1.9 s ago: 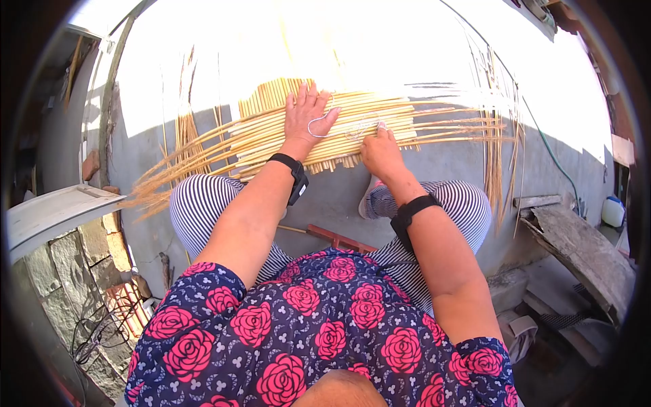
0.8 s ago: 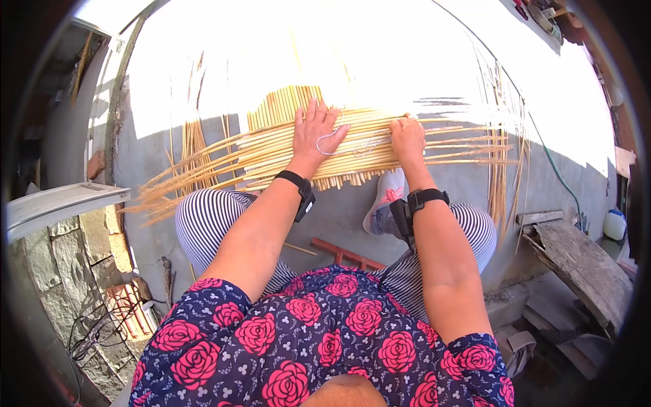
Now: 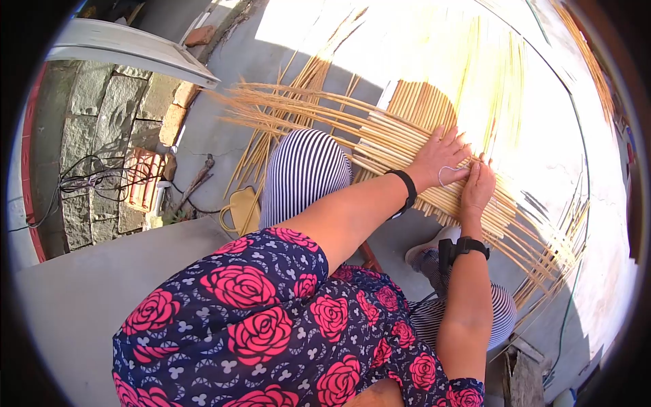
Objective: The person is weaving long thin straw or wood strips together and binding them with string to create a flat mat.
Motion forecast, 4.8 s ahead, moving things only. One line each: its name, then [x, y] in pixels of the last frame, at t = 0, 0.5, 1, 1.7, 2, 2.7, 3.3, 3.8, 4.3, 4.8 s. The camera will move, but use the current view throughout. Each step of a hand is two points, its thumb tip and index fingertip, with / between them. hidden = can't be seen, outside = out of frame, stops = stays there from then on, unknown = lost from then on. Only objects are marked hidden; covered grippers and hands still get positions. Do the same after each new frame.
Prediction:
pair of long reed stalks: hidden hidden hidden hidden hidden hidden hidden [297, 164] [329, 143] [341, 114]
left hand: [468, 172]/[469, 148] [451, 168]/[450, 139] unknown
right hand: [476, 164]/[475, 165] [474, 162]/[478, 160] [473, 162]/[477, 160] [471, 161]/[476, 156] [466, 161]/[469, 153] stops

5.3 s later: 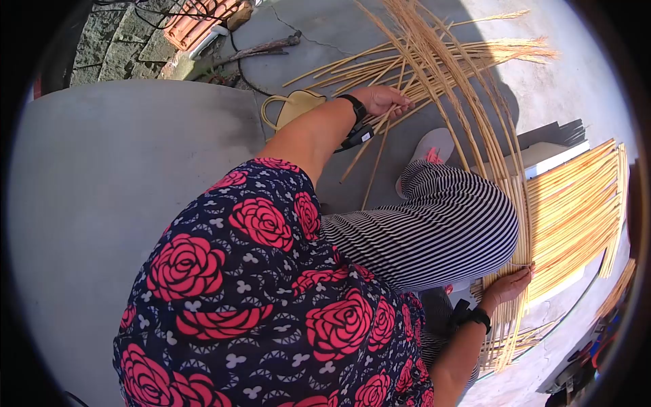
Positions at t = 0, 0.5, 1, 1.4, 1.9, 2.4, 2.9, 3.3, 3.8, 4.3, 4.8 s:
pair of long reed stalks: [399, 105] [361, 93] [200, 39] [237, 113] [269, 113] [255, 56] [214, 65] [496, 131] [559, 189] [527, 252] [532, 251]
left hand: [410, 101]/[412, 108] [337, 137]/[329, 146] [262, 75]/[279, 82] [353, 130]/[354, 128] [378, 133]/[378, 128] [381, 130]/[382, 125] [365, 129]/[375, 124] [547, 260]/[555, 247] [570, 274]/[568, 272] [533, 287]/[529, 281] [524, 269]/[517, 267]
right hand: [527, 270]/[532, 264] [527, 270]/[533, 265] [527, 268]/[533, 263] [527, 270]/[533, 263] [527, 271]/[533, 265] [528, 273]/[534, 267] [527, 269]/[535, 262] [526, 266]/[531, 263] [527, 271]/[531, 267] [533, 274]/[533, 268] [541, 286]/[541, 279]

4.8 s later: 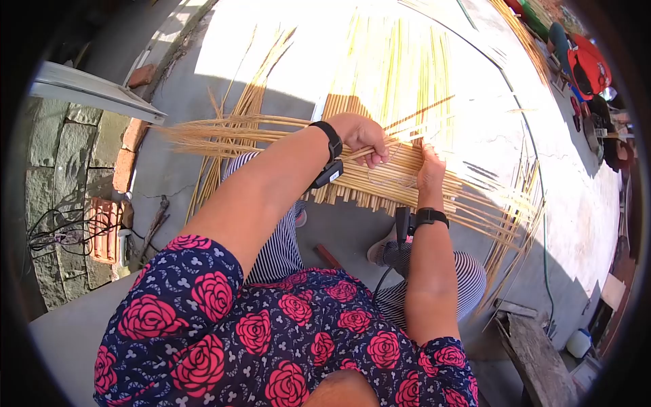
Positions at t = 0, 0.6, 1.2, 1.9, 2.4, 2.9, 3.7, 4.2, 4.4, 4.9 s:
pair of long reed stalks: [395, 139] [416, 141] [409, 140] [408, 135] [396, 134] [393, 133] [402, 139] [410, 141] [399, 139] [392, 136]
white binding string: hidden hidden hidden hidden hidden hidden [399, 171] [405, 182] [396, 179] [387, 174]
left hand: [385, 156]/[382, 162] [384, 156]/[379, 163] [370, 152]/[362, 153] [383, 129]/[382, 126] [378, 132]/[375, 128] [379, 139]/[375, 126] [376, 136]/[379, 126] [375, 134]/[381, 128] [373, 133]/[374, 130] [374, 135]/[380, 129]
right hand: [426, 141]/[422, 139] [434, 145]/[433, 140] [435, 143]/[430, 142] [436, 140]/[432, 140] [429, 139]/[425, 139] [425, 141]/[423, 141] [426, 144]/[424, 144] [435, 157]/[433, 156] [422, 154]/[419, 154] [409, 143]/[410, 145]

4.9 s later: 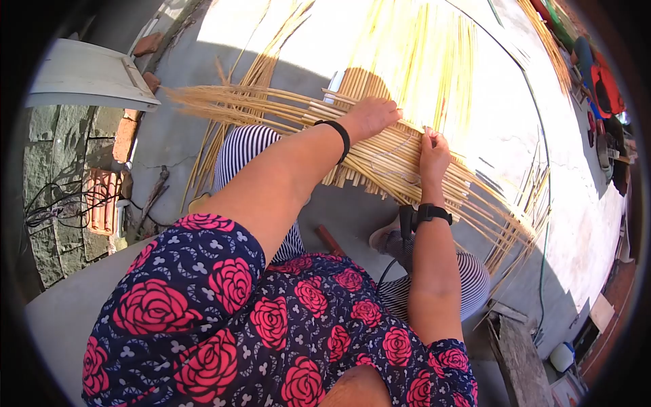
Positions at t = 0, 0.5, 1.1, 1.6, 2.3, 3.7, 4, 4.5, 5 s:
white binding string: [400, 163] [397, 154] [399, 154] [396, 155] [401, 153] [382, 159] [384, 160] [383, 162] [424, 165]
right hand: [426, 134]/[426, 135] [424, 131]/[425, 136] [422, 132]/[424, 132] [422, 131]/[424, 132] [425, 132]/[426, 131] [407, 147]/[408, 144] [407, 148]/[407, 147] [407, 148]/[408, 148] [472, 113]/[472, 124]

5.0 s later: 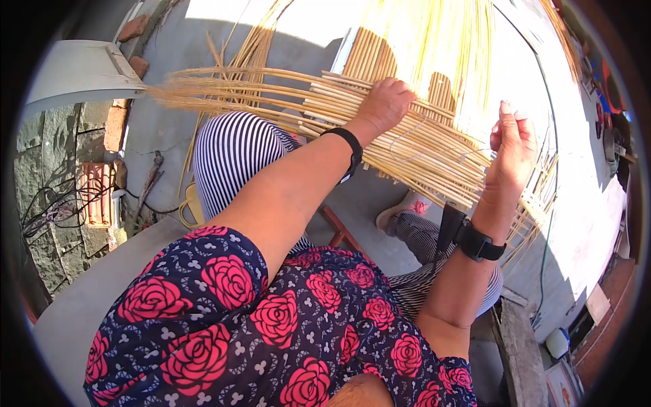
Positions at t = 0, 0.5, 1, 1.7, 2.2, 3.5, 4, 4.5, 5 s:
white binding string: [448, 157] [530, 167] [441, 133] [427, 134] [423, 141] [425, 133] [420, 131] [423, 129] [428, 131]

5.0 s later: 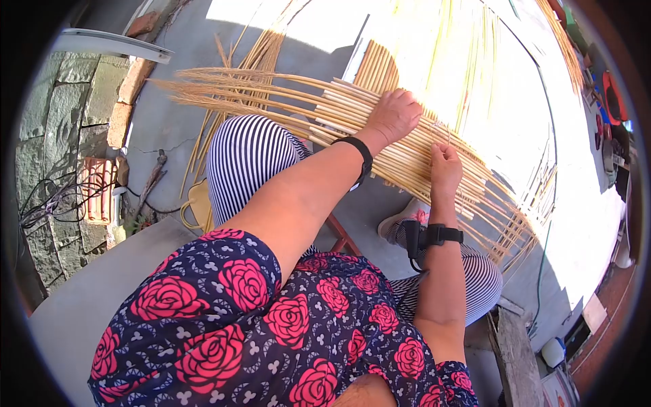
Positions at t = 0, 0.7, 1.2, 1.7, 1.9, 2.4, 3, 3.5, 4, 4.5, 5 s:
white binding string: [433, 141] [433, 136] [435, 132] [434, 131] [435, 131] [436, 130] [436, 131] [438, 129] [440, 128] [438, 126] [434, 125]
right hand: [434, 144]/[434, 147] [430, 145]/[429, 141] [433, 141]/[430, 141] [430, 140]/[429, 140] [431, 142]/[430, 141] [429, 146]/[429, 141] [428, 143]/[430, 139] [429, 140]/[431, 142] [428, 133]/[431, 137] [428, 134]/[428, 137] [430, 129]/[429, 134]

